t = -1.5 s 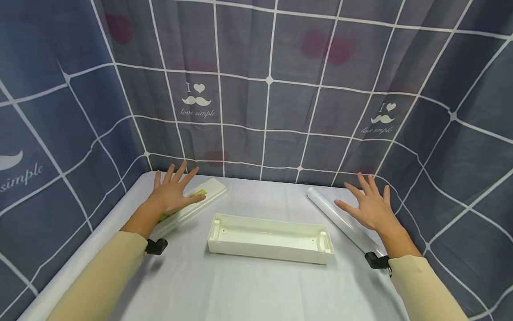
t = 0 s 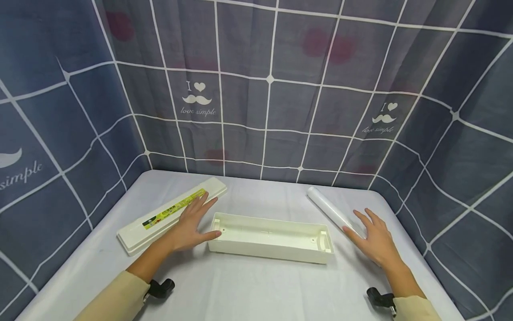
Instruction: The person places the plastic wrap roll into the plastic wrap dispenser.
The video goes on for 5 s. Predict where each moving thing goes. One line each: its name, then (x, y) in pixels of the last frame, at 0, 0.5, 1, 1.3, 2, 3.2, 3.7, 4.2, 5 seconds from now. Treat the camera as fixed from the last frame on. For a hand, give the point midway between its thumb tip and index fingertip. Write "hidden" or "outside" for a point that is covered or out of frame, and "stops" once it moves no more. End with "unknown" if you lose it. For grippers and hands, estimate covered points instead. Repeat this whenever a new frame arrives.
plastic wrap roll: (341, 220) (341, 220) (341, 220) (341, 220) (346, 225) (345, 224) (343, 224) (340, 220) (330, 214)
left hand: (215, 217) (217, 220) (217, 227) (216, 229) (216, 231) stops
right hand: (351, 221) (356, 226) (355, 231) (354, 232) (355, 235) (355, 235) (354, 235) (352, 231) (344, 224)

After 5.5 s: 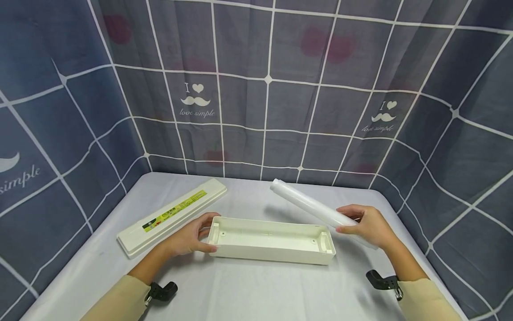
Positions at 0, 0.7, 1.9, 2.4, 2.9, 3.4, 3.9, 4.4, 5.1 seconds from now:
plastic wrap roll: (321, 211) (309, 212) (287, 222) (279, 225) (272, 228) (268, 231) (267, 233) stops
right hand: (337, 222) (325, 222) (307, 229) (298, 232) (292, 233) (287, 236) (286, 239) stops

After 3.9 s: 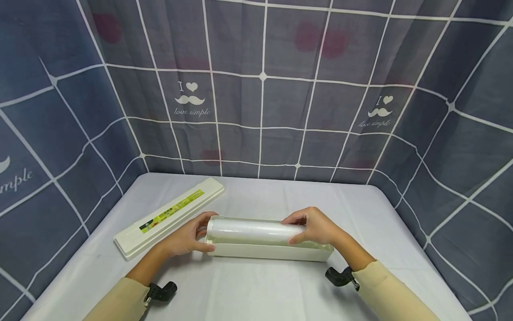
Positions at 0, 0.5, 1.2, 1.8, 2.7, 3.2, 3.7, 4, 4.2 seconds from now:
right hand: (284, 237) (283, 238) (284, 239) (286, 240) (287, 239) (291, 237) (298, 230) (307, 225) (311, 224)

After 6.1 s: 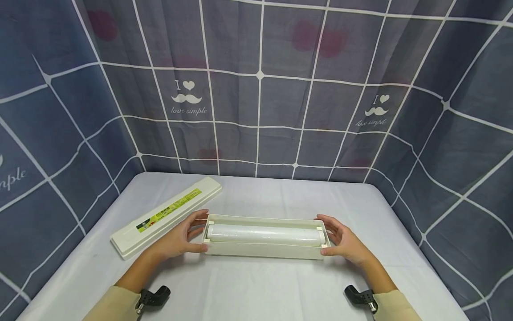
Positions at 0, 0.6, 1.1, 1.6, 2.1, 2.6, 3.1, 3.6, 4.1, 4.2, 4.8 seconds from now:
left hand: (203, 231) (181, 231) (167, 233) (145, 242) (132, 244) stops

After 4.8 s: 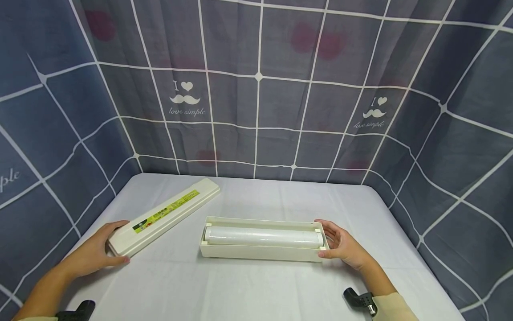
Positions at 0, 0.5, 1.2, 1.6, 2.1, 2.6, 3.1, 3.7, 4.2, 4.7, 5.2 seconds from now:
white dispenser lid with green label: (167, 214) (167, 213) (167, 212) (170, 209) (176, 202) (189, 197) (204, 194) (221, 193) (235, 195) (245, 200) (252, 206)
left hand: (125, 244) (126, 242) (124, 239) (126, 235) (131, 227) (145, 219) (157, 213) (174, 210) (187, 210) (197, 212) (203, 215)

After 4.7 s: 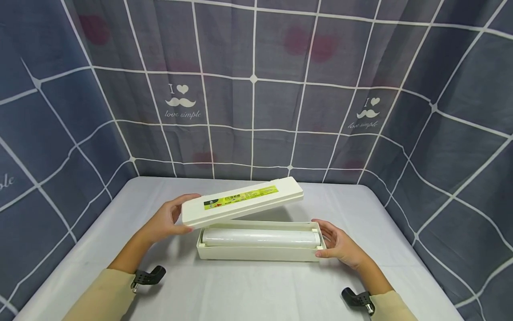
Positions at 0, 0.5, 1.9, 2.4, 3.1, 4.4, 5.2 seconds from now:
white dispenser lid with green label: (242, 201) (249, 206) (258, 214) (259, 215) (259, 219) (261, 222) (261, 226)
left hand: (193, 214) (200, 217) (207, 222) (207, 223) (207, 225) stops
right hand: (314, 239) (314, 239) (316, 218) (312, 211) (306, 219) (308, 226) (310, 230)

